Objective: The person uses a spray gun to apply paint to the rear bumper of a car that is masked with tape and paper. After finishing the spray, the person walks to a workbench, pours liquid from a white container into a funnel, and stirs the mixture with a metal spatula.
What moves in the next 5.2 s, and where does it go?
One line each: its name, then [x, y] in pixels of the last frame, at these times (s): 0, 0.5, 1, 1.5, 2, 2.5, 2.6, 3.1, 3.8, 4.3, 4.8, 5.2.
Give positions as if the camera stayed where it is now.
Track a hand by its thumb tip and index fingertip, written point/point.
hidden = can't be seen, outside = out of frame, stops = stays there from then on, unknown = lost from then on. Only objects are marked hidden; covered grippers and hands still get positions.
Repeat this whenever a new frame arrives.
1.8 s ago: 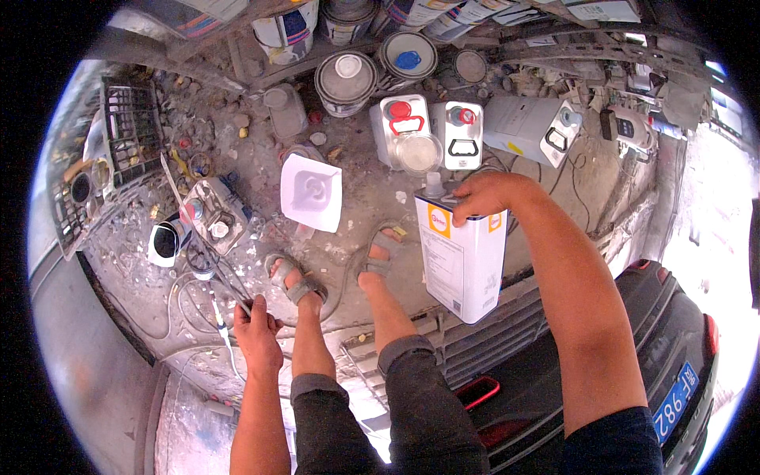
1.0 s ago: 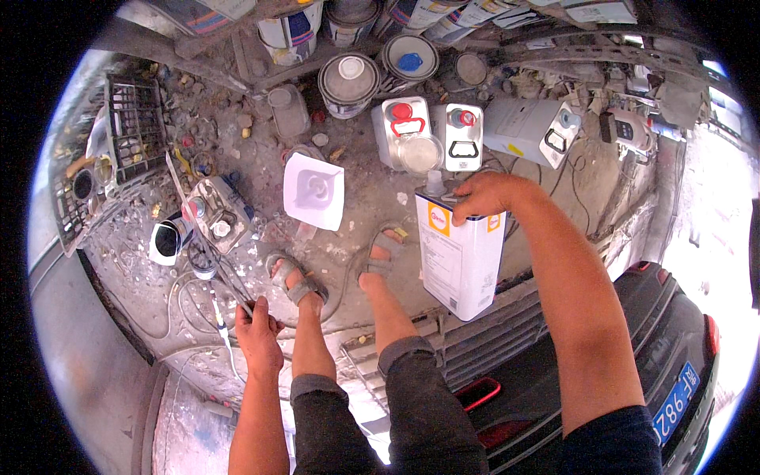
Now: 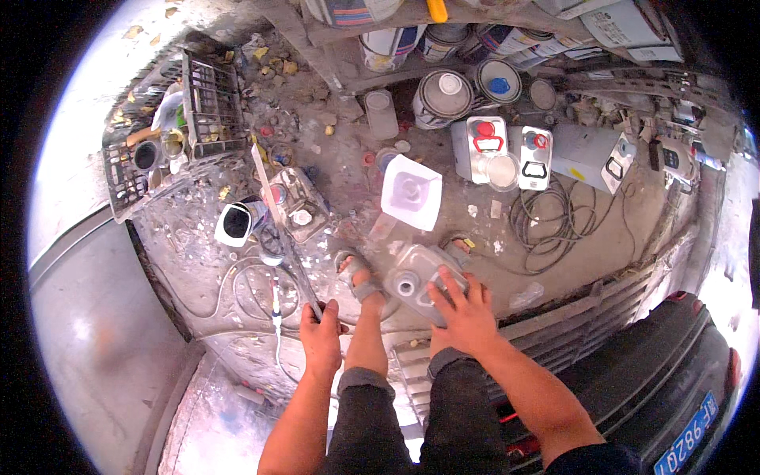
white rectangular metal can with yellow logo: [425, 283] [341, 214] [323, 188] [327, 197] stops
long metal spatula: [285, 237] [263, 232] [261, 241] [363, 259] [562, 267] [585, 223] [576, 214] [572, 204] [562, 197] [552, 188] [557, 193] [562, 194]
left hand: [332, 302]/[327, 310] [309, 304]/[305, 311] [313, 317]/[309, 323] [388, 352]/[382, 354] [520, 313]/[511, 300] [472, 199]/[468, 198] [471, 196]/[468, 195] [478, 191]/[476, 189] [470, 174]/[475, 178] [471, 168]/[474, 175] stops
right hand: [440, 326]/[435, 285] [339, 261]/[348, 220] [324, 230]/[332, 195] [411, 317]/[409, 297] [562, 282]/[568, 273] [576, 219]/[579, 215] [565, 211]/[569, 208] [558, 203]/[560, 200] [550, 199]/[552, 196] [541, 192]/[543, 190] [548, 197]/[549, 192] [548, 198]/[550, 196]

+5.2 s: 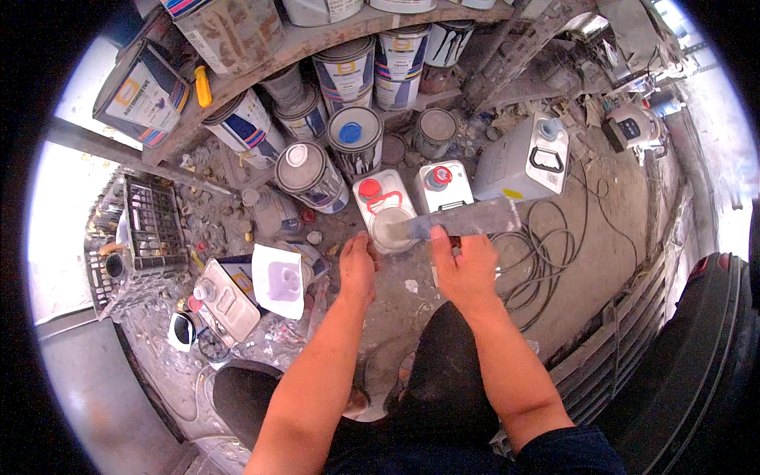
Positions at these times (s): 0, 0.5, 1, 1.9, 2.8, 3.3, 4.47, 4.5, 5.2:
long metal spatula: [457, 221] [449, 222] [442, 222] [436, 225] [442, 226] [439, 225] [472, 217] [475, 217] [509, 213]
left hand: [361, 233]/[371, 243] [363, 233]/[370, 244] [362, 233]/[372, 243] [362, 233]/[371, 243] [361, 233]/[372, 242] [361, 233]/[371, 243] [362, 232]/[371, 241] [362, 232]/[371, 241] [372, 298]/[371, 307]
right hand: [436, 234]/[443, 230] [428, 234]/[438, 237] [428, 233]/[433, 221] [421, 236]/[429, 226] [423, 241]/[431, 233] [428, 238]/[430, 224] [457, 227]/[465, 219] [461, 227]/[469, 219] [519, 216]/[518, 213]

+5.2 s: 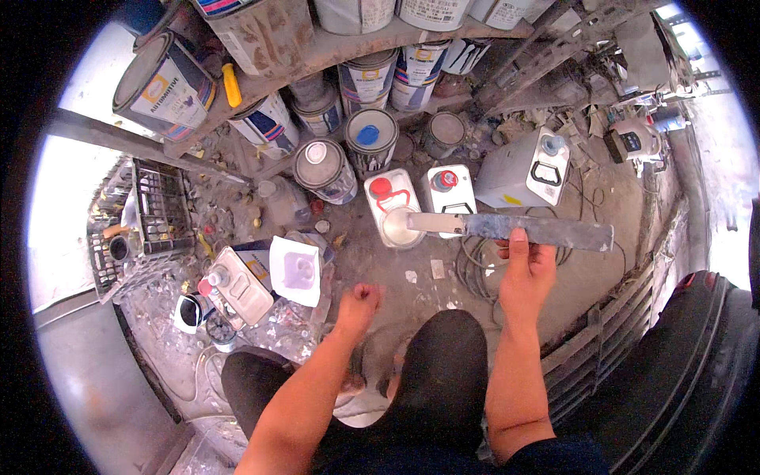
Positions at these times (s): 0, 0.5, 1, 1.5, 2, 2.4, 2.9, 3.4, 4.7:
long metal spatula: [511, 228] [502, 246] [500, 271] [225, 230] [182, 472] outside hidden hidden hidden
left hand: [378, 289]/[376, 298] [321, 400]/[316, 402] [334, 458]/[332, 455] outside outside outside outside outside [252, 391]/[254, 395]
right hand: [519, 232]/[519, 229] [529, 252]/[526, 252] [530, 286]/[516, 283] [263, 218]/[257, 238] [169, 469]/[175, 468] outside outside [228, 473]/[231, 464] [306, 423]/[317, 418]

